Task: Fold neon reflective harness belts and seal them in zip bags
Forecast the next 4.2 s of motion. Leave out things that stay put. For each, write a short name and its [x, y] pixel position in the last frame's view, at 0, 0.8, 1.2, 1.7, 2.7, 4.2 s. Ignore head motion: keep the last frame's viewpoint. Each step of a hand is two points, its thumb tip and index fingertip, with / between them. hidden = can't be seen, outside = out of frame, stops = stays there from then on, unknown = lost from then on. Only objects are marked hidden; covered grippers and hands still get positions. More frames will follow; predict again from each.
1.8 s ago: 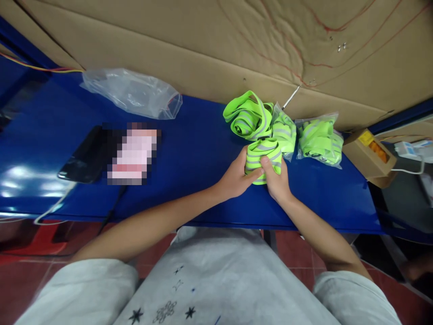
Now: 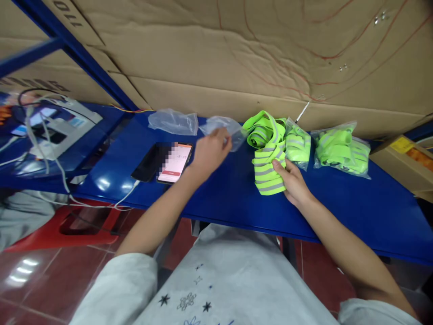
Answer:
neon green reflective harness belt: [269, 171] [276, 171] [277, 169] [280, 165] [275, 167] [281, 162]
clear plastic zip bag: [223, 132] [261, 133] [260, 137] [272, 138] [263, 131] [261, 141]
left hand: [226, 139]/[226, 138] [258, 163]/[260, 163] [257, 168]/[265, 168] [265, 170]/[265, 171] [262, 143]/[268, 145] [275, 162]/[282, 160]
right hand: [273, 159]/[266, 157] [272, 162]/[275, 152] [270, 166]/[279, 154] [282, 152]/[290, 153] [274, 156]/[268, 157] [284, 153]/[288, 144]

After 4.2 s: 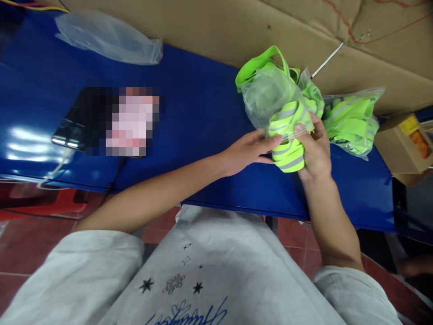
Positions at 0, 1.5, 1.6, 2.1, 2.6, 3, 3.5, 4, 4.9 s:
neon green reflective harness belt: [290, 137] [277, 118] [271, 114] [258, 108] [260, 112] [272, 142] [244, 156] [244, 159] [247, 159]
clear plastic zip bag: [274, 101] [263, 89] [258, 92] [254, 103] [262, 116] [272, 141] [245, 150] [245, 153] [249, 154]
left hand: [289, 138]/[291, 134] [291, 139]/[286, 119] [288, 134]/[284, 118] [287, 142]/[284, 133] [291, 125]/[283, 150] [283, 167]/[285, 100] [270, 119]/[266, 111] [262, 121]/[263, 126] [264, 119]/[266, 126]
right hand: [296, 125]/[300, 111] [277, 133]/[286, 128] [276, 134]/[284, 126] [282, 133]/[282, 132] [288, 144]/[313, 111] [311, 139]/[310, 132] [282, 142]/[282, 143] [282, 137]/[281, 141] [285, 136]/[284, 142]

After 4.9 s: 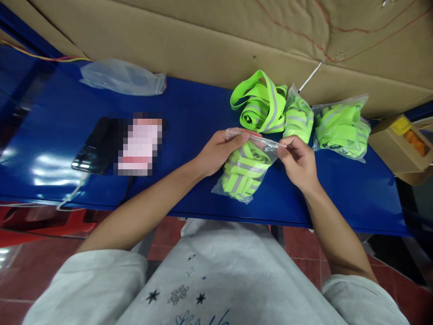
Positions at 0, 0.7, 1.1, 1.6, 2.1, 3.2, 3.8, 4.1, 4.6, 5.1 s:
neon green reflective harness belt: [244, 171] [247, 177] [249, 180] [251, 188] [249, 196] [231, 214] [230, 214] [229, 212] [238, 195] [237, 193]
clear plastic zip bag: [246, 165] [247, 171] [249, 176] [251, 184] [249, 192] [234, 211] [234, 211] [233, 208] [240, 193] [238, 190]
left hand: [254, 134]/[259, 139] [262, 142]/[267, 144] [264, 148]/[269, 145] [268, 173]/[269, 143] [268, 183]/[266, 141] [261, 209]/[278, 190] [259, 209]/[261, 201] [260, 204]/[266, 193] [270, 169]/[258, 167] [265, 157]/[257, 159]
right hand: [276, 147]/[278, 152] [270, 153]/[273, 155] [270, 156]/[275, 159] [264, 160]/[269, 161] [259, 166]/[265, 168] [267, 161]/[267, 168] [255, 174]/[254, 176] [258, 172]/[260, 174] [256, 171]/[267, 170] [257, 167]/[262, 164]

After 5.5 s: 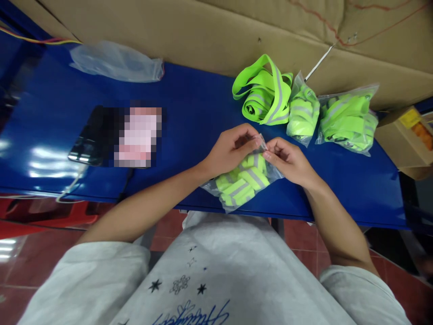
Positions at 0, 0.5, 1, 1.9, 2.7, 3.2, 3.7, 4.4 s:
neon green reflective harness belt: [243, 181] [249, 151] [279, 134] [337, 104] stops
clear plastic zip bag: [244, 178] [248, 146] [280, 130] [340, 99] stops
neon green reflective harness belt: [263, 92] [263, 92] [263, 92] [248, 91] [248, 117] [256, 125] [260, 142] [247, 132]
left hand: [268, 143]/[259, 147] [228, 99]/[227, 116] [255, 127]/[246, 122] [231, 117]/[229, 105] [239, 138]/[244, 97] [248, 132]/[241, 102] [256, 150]/[257, 131] [237, 142]/[247, 128]
right hand: [261, 154]/[266, 156] [263, 164]/[257, 146] unknown

